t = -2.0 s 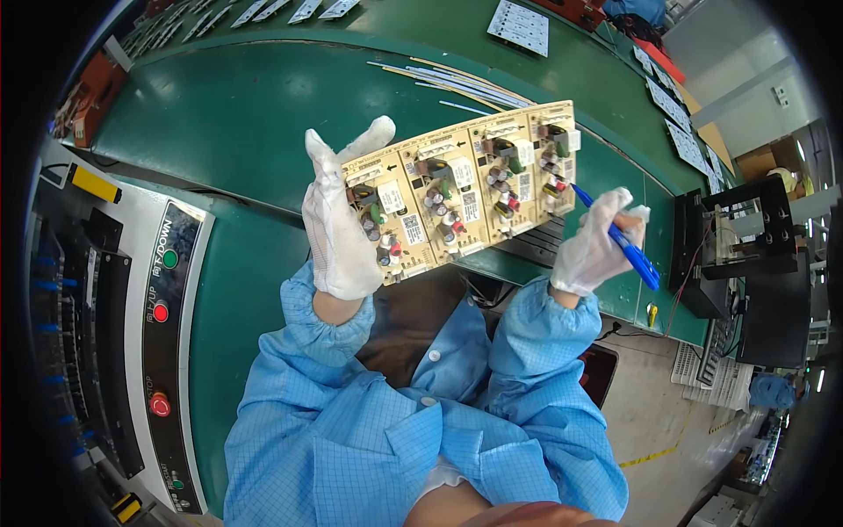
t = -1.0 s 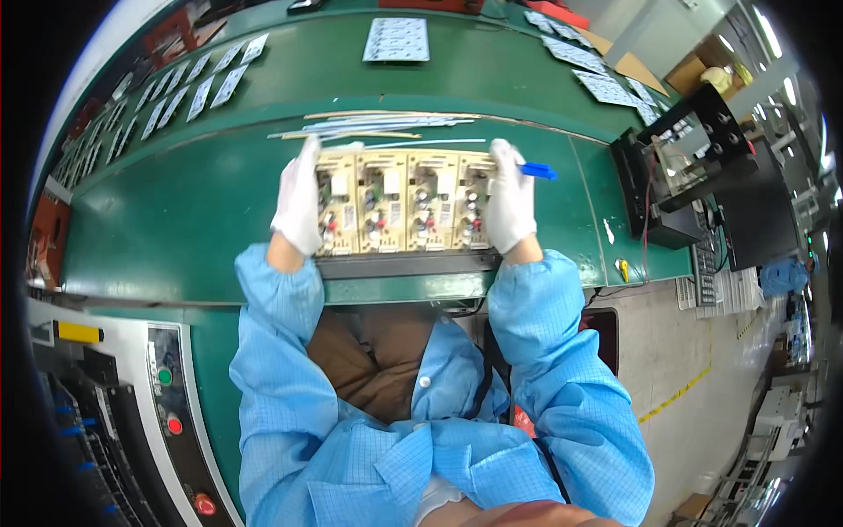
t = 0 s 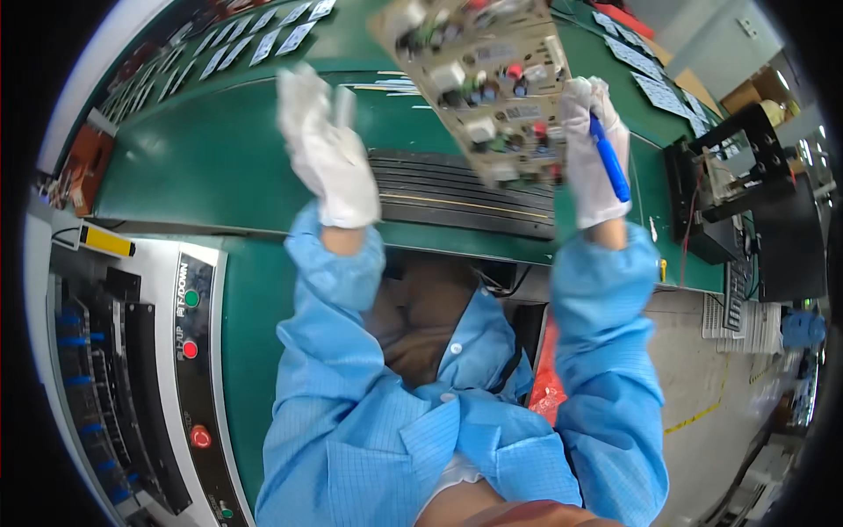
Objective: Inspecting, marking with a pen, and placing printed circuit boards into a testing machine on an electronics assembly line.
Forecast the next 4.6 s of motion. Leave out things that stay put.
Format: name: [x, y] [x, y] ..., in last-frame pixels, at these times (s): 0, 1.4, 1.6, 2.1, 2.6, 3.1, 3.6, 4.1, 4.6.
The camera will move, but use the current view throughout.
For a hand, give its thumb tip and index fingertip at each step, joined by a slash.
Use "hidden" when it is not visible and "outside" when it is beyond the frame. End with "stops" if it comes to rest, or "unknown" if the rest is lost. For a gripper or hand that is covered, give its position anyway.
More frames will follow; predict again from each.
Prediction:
blue pen: [607, 155] [630, 66] [525, 1] outside [483, 52] [445, 40] [620, 9] [755, 227] [612, 177]
four-unit circuit board panel: [467, 20] [467, 20] [467, 20] [468, 21] [468, 21] [459, 19] outside [690, 40] [494, 69]
pair of small circuit boards: hidden [591, 112] [518, 60] [401, 9] [364, 9] stops
thin circuit board edge strips: [461, 204] [461, 204] [461, 204] [461, 204] [461, 204] [461, 204] [586, 226] [549, 132] hidden
left hand: [314, 101]/[292, 70] [361, 50]/[353, 40] [368, 60]/[366, 42] [367, 53]/[379, 40] [345, 51]/[367, 39] [361, 141]/[374, 115] [568, 249]/[563, 211] [501, 123]/[509, 122] [420, 85]/[415, 69]
right hand: [562, 104]/[561, 90] [598, 38]/[597, 49] outside/[509, 2] outside [465, 45]/[487, 31] [448, 30]/[471, 32] outside/[609, 1] [752, 161]/[740, 129] [568, 156]/[596, 117]

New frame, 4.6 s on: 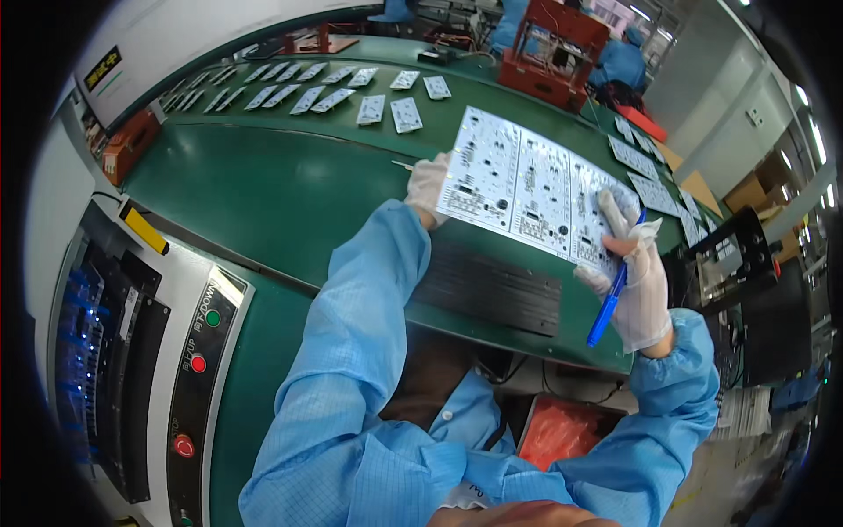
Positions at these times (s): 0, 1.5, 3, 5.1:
blue pen: [615, 290] [362, 221] [109, 341] [268, 328]
four-unit circuit board panel: [537, 191] [304, 197] [84, 365] [91, 363]
four-unit circuit board panel: hidden [82, 365] [261, 448] [261, 448]
left hand: [463, 182]/[461, 166] [107, 376]/[91, 365] [203, 500]/[182, 489] outside/[185, 518]
right hand: [583, 271]/[610, 241] [344, 215]/[331, 179] [103, 354]/[93, 319] [231, 315]/[232, 314]

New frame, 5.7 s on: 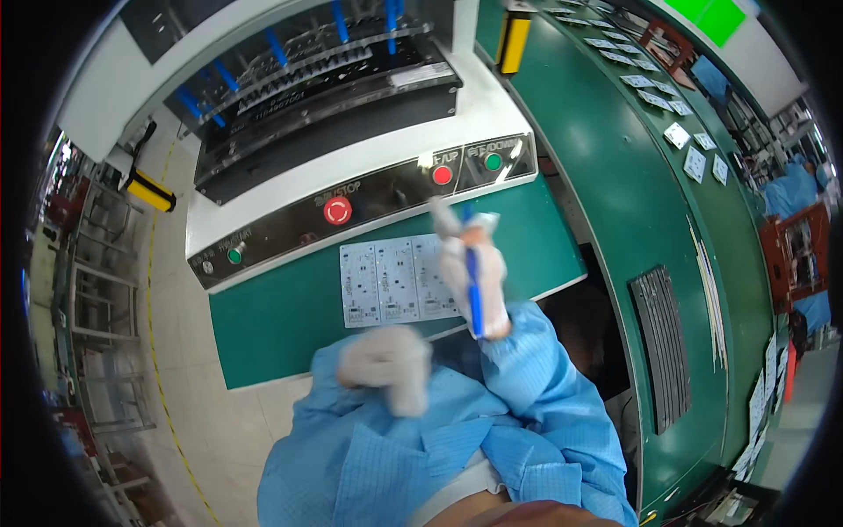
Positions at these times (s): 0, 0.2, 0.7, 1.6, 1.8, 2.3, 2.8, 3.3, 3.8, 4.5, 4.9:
blue pen: [473, 277] [395, 346] [619, 287] [653, 424] [659, 448] [685, 450] [694, 455] [718, 420] [694, 433] [735, 404] [744, 386]
four-unit circuit board panel: [402, 279] [419, 273] [580, 217] [706, 345] [701, 345] [697, 345] [693, 353] [697, 338] [674, 340] [685, 339] [684, 331]
left hand: [402, 365]/[416, 362] [250, 310]/[204, 270] [430, 253]/[457, 223] [680, 267]/[697, 284] [679, 267]/[695, 280] [676, 265]/[691, 283] [671, 268]/[689, 289] [703, 239]/[704, 250] [659, 235]/[661, 238] [697, 252]/[685, 247] [686, 244]/[680, 258]
right hand: [428, 271]/[439, 255] [386, 307]/[385, 275] [614, 234]/[605, 219] [667, 390]/[675, 392] [681, 417]/[685, 421] [708, 426]/[699, 425] [712, 431]/[705, 434] [745, 389]/[728, 374] [710, 392]/[702, 388] [718, 378]/[723, 371] [735, 365]/[728, 357]

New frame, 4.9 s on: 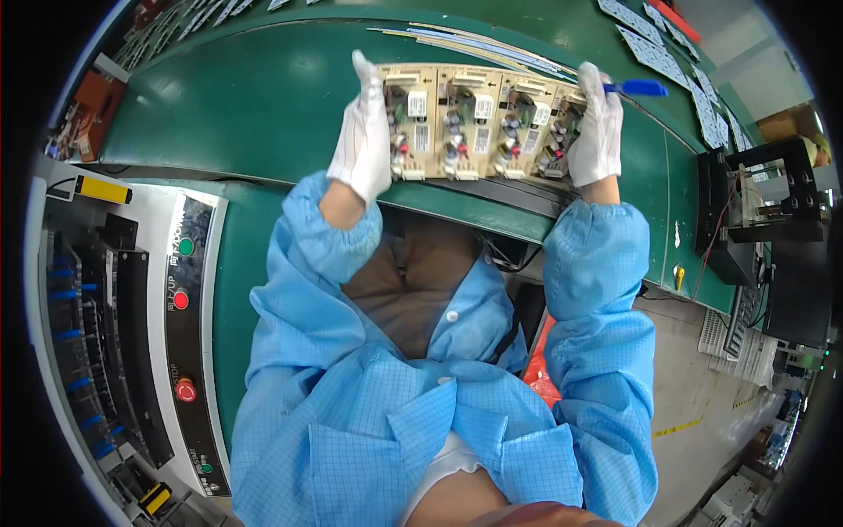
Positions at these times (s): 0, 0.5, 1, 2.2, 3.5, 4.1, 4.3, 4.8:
blue pen: [632, 88] [653, 142] [481, 93] [547, 18] [544, 171] [615, 44] outside outside
four-unit circuit board panel: [481, 124] [478, 38] [417, 1] [355, 13] [446, 149] hidden hidden hidden
pair of small circuit boards: hidden hidden hidden hidden hidden [563, 52] outside outside
left hand: [364, 69]/[404, 72] [335, 48]/[389, 47] [323, 57]/[364, 40] [280, 102]/[319, 75] [448, 110]/[448, 110] outside [407, 18]/[401, 1] outside
right hand: [591, 82]/[579, 79] [631, 78]/[613, 70] [451, 70]/[448, 66] outside [517, 134]/[540, 119] [577, 16]/[582, 23] outside outside

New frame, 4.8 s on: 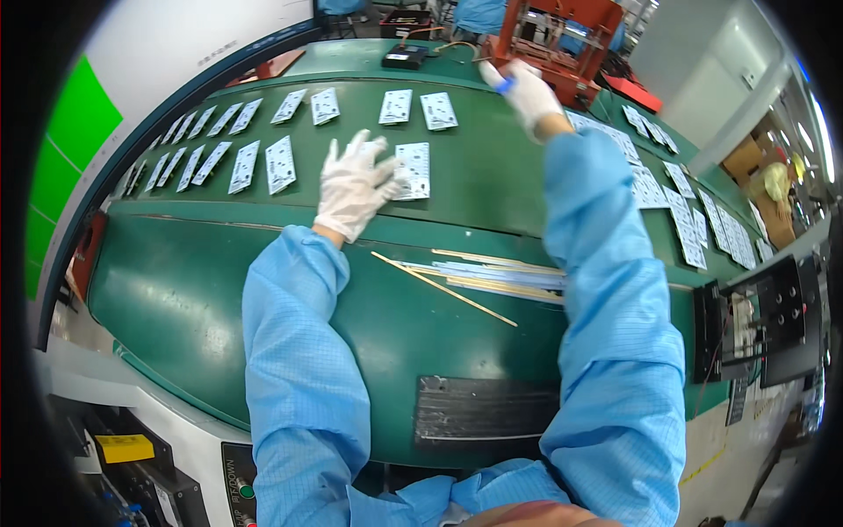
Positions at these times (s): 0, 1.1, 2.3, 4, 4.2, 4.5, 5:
blue pen: [504, 84] [593, 179] [149, 497] outside outside [325, 497] outside
four-unit circuit board panel: [609, 138] [604, 162] [133, 508] [144, 521] stops
pair of small circuit boards: [399, 171] [410, 128] stops
left hand: [399, 181]/[399, 160] outside outside outside outside outside unknown
right hand: [489, 79]/[508, 82] [607, 189]/[612, 187] [142, 502]/[125, 493] unknown

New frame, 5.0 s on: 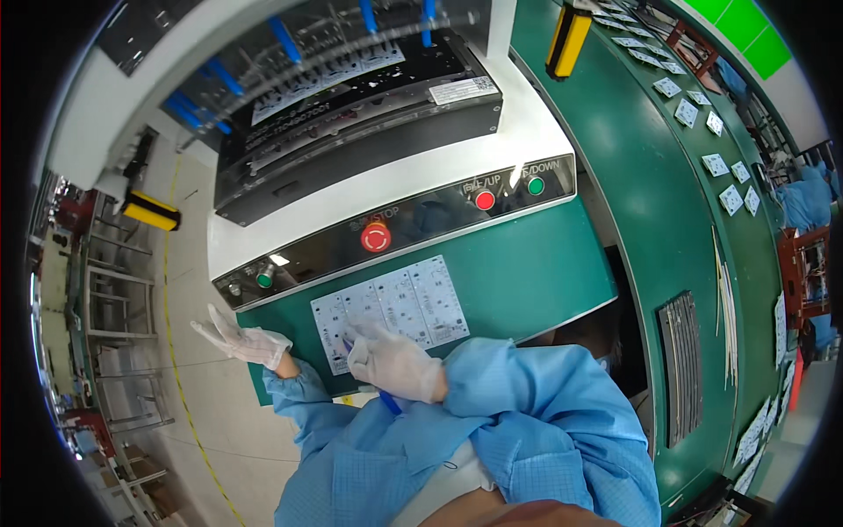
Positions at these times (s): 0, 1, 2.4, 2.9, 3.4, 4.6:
blue pen: [378, 386] [687, 450] [689, 451] [696, 468] [702, 459] [723, 442]
four-unit circuit board panel: [390, 312] [699, 349] [703, 374] [694, 370] [697, 379] [756, 360]
left hand: [238, 320]/[205, 300] [654, 363]/[676, 318] [710, 309]/[719, 313] [703, 300]/[709, 306] [729, 293]/[727, 300] [715, 297]/[717, 277]
right hand: [368, 366]/[360, 352] [715, 446]/[729, 389] [710, 425]/[704, 430] [720, 451]/[710, 449] [710, 431]/[727, 426] [751, 406]/[750, 397]

